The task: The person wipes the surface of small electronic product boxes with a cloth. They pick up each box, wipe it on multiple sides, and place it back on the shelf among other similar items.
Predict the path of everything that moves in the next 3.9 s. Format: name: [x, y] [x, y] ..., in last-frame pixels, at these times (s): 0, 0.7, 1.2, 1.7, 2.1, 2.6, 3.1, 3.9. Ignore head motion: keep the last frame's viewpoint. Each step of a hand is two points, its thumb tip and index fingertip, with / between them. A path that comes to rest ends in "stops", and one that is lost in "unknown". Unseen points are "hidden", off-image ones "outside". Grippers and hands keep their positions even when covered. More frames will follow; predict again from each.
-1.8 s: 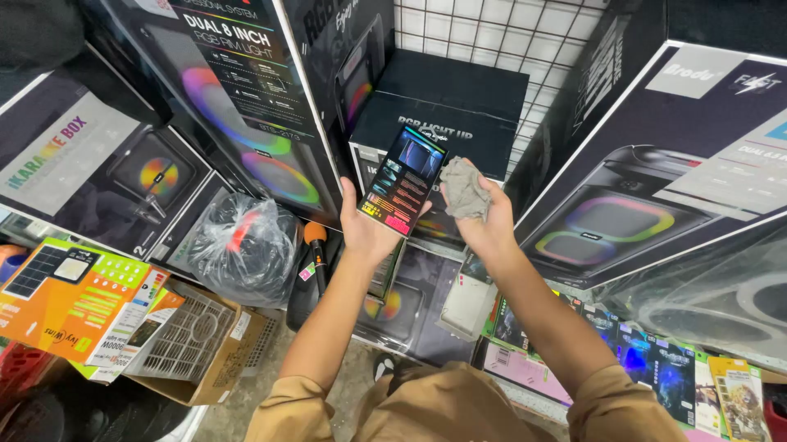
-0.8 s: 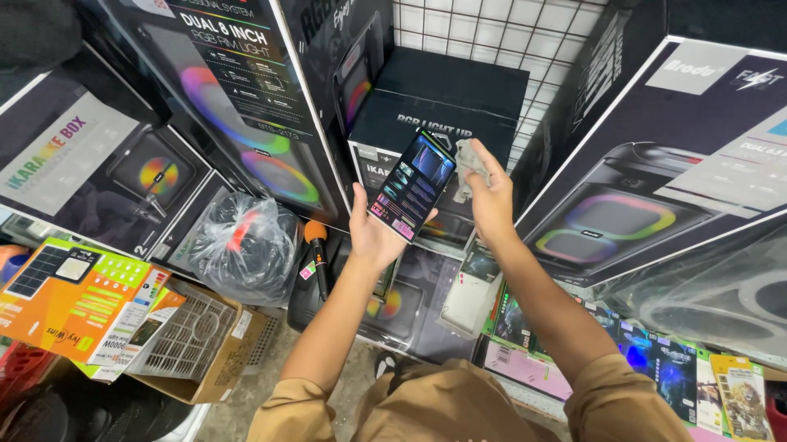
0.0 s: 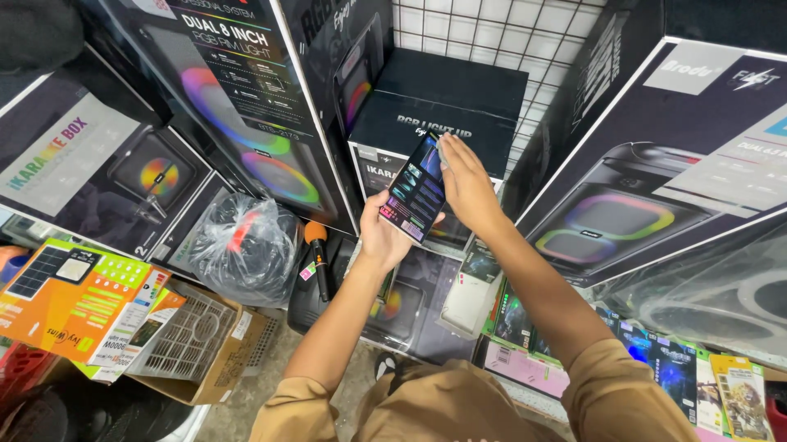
grey cloth: [443, 157] hidden hidden hidden [445, 212] [465, 202] [458, 207] [463, 209]
flat black and green screen protector box: [416, 188] [410, 176] [409, 170] [405, 174] [396, 173] [403, 178] [401, 179] [399, 192]
left hand: [385, 189]/[420, 176] [377, 182]/[404, 172] [371, 178]/[396, 177] [365, 177]/[399, 168] [350, 176]/[394, 164] [367, 185]/[400, 169] [367, 187]/[399, 173] [366, 185]/[401, 176]
right hand: [446, 167]/[442, 139] [418, 196]/[410, 167] [407, 226]/[390, 200] [410, 251]/[390, 235] [458, 196]/[441, 179] [482, 189]/[464, 178] [472, 193]/[455, 183] [480, 194]/[462, 187]

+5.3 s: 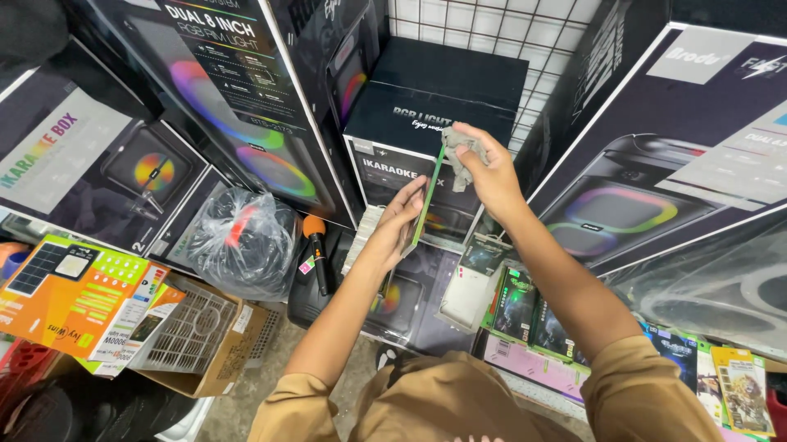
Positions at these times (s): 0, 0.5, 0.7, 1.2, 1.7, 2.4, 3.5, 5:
grey cloth: [461, 157] [448, 161] [445, 172] [431, 195] [445, 194] [465, 193] [470, 190] [430, 210]
flat black and green screen protector box: [427, 199] [423, 202] [421, 200] [423, 196] [420, 188] [404, 195] [414, 197] [429, 196]
left hand: [420, 200]/[425, 178] [419, 193]/[427, 175] [416, 190]/[425, 174] [417, 188]/[426, 176] [411, 183]/[425, 176] [398, 187]/[408, 176] [399, 199]/[405, 180] [430, 229]/[430, 202]
right hand: [458, 150]/[453, 127] [449, 169]/[438, 144] [445, 179]/[429, 153] [441, 205]/[421, 179] [425, 234]/[401, 220] [490, 166]/[457, 160] [503, 167]/[467, 164] [422, 228]/[421, 182]

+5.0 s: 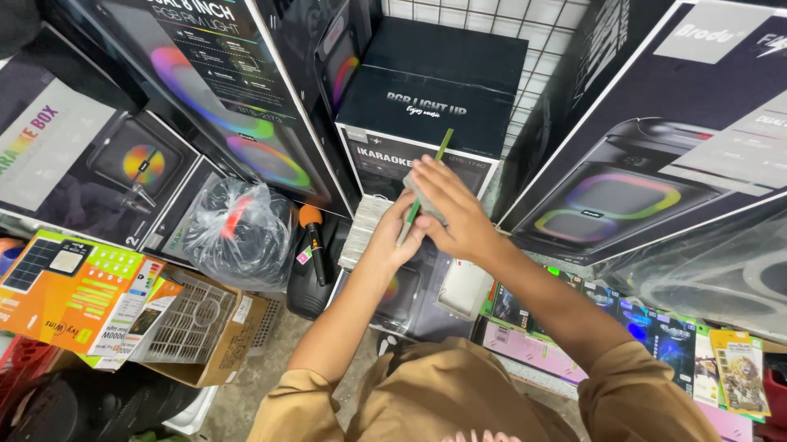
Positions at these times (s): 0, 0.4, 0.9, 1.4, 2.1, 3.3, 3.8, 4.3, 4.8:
grey cloth: [424, 200] [404, 223] [402, 218] [435, 183] [481, 195] [464, 214] [466, 221] [478, 231] [523, 229]
flat black and green screen protector box: [424, 184] [424, 175] [424, 172] [414, 185] [417, 193] [393, 198] [408, 201] [428, 208] [475, 231]
left hand: [427, 218]/[425, 190] [399, 187]/[419, 174] [421, 215]/[421, 193] [405, 190]/[416, 175] [412, 199]/[391, 166] [359, 182]/[415, 182] [377, 185]/[407, 192] [405, 195]/[423, 195] [459, 221]/[468, 213]
right hand: [416, 219]/[415, 171] [394, 250]/[393, 197] [406, 237]/[393, 210] [433, 200]/[437, 160] [505, 181]/[483, 171] [478, 203]/[466, 189] [479, 205]/[466, 194] [480, 211]/[468, 203] [510, 223]/[512, 218]

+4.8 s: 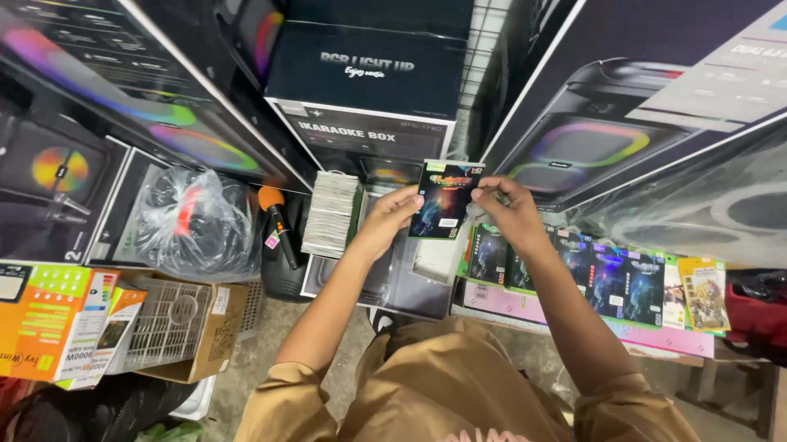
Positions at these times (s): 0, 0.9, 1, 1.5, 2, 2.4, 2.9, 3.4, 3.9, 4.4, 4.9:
grey cloth: [489, 200] [489, 208] [487, 208] [484, 210] [480, 215] [491, 227] [538, 270] [542, 286] [522, 279] [511, 282] [519, 284]
left hand: [420, 200]/[430, 188] [438, 198]/[436, 194] [437, 198]/[437, 195] [437, 200]/[435, 190] [441, 203]/[436, 187] [439, 199]/[425, 178] [481, 221]/[478, 205] [516, 265]/[507, 248] [503, 271]/[490, 253] [500, 271]/[492, 256] [493, 270]/[500, 257]
right hand: [475, 195]/[477, 189] [480, 202]/[485, 198] [478, 202]/[483, 198] [473, 206]/[481, 198] [470, 211]/[480, 196] [482, 220]/[481, 212] [555, 256]/[540, 248] [549, 279]/[541, 273] [524, 276]/[519, 270] [513, 279]/[509, 273] [523, 277]/[517, 271]

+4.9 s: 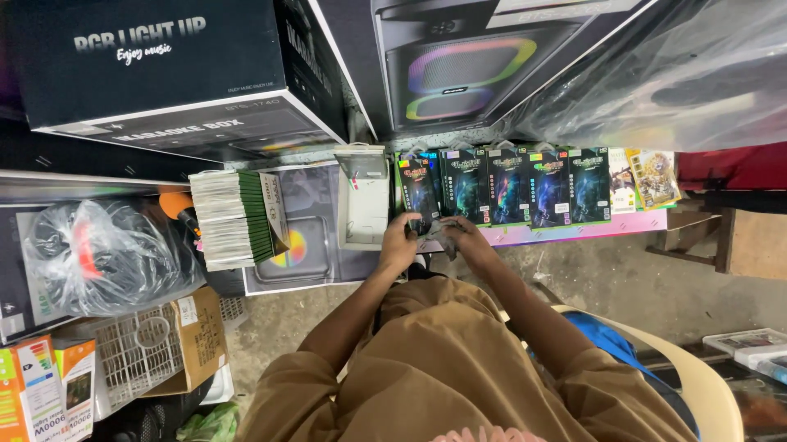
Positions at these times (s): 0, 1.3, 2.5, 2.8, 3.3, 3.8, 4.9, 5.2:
grey cloth: [443, 238] [321, 237] outside outside outside outside outside [75, 102]
flat black and green screen protector box: [419, 192] [230, 255] outside outside outside outside outside outside
left hand: [413, 231]/[417, 215] [194, 232]/[246, 195] outside outside outside outside outside outside
right hand: [444, 230]/[439, 224] [313, 240]/[300, 218] outside outside outside outside outside [45, 73]/[37, 70]

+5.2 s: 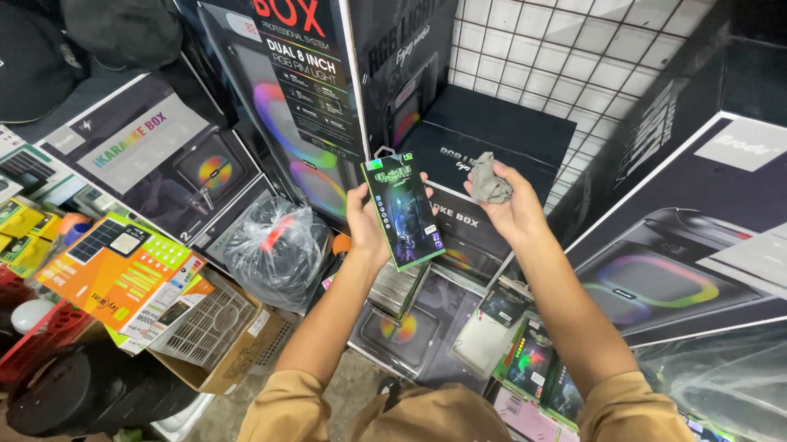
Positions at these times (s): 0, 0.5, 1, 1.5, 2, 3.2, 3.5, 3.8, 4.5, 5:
grey cloth: [487, 179] [497, 181] [498, 184] [486, 180] [458, 187] [452, 176] [440, 193] [429, 208] [403, 244] [479, 200]
flat black and green screen protector box: [403, 210] [403, 206] [403, 195] [428, 204] [434, 215] [435, 217] [439, 209] [441, 203] [437, 198] [429, 203]
left hand: [366, 180]/[415, 169] [369, 182]/[414, 174] [374, 184]/[412, 175] [400, 195]/[425, 171] [411, 205]/[434, 177] [422, 199]/[446, 175] [418, 192]/[444, 176] [413, 192]/[437, 191] [392, 190]/[430, 180] [375, 189]/[434, 186]
right hand: [497, 166]/[484, 161] [501, 178]/[498, 164] [503, 183]/[499, 165] [502, 168]/[488, 152] [453, 201]/[452, 171] [454, 189]/[450, 159] [444, 202]/[438, 174] [432, 219]/[423, 193] [415, 257]/[395, 238] [498, 186]/[480, 170]

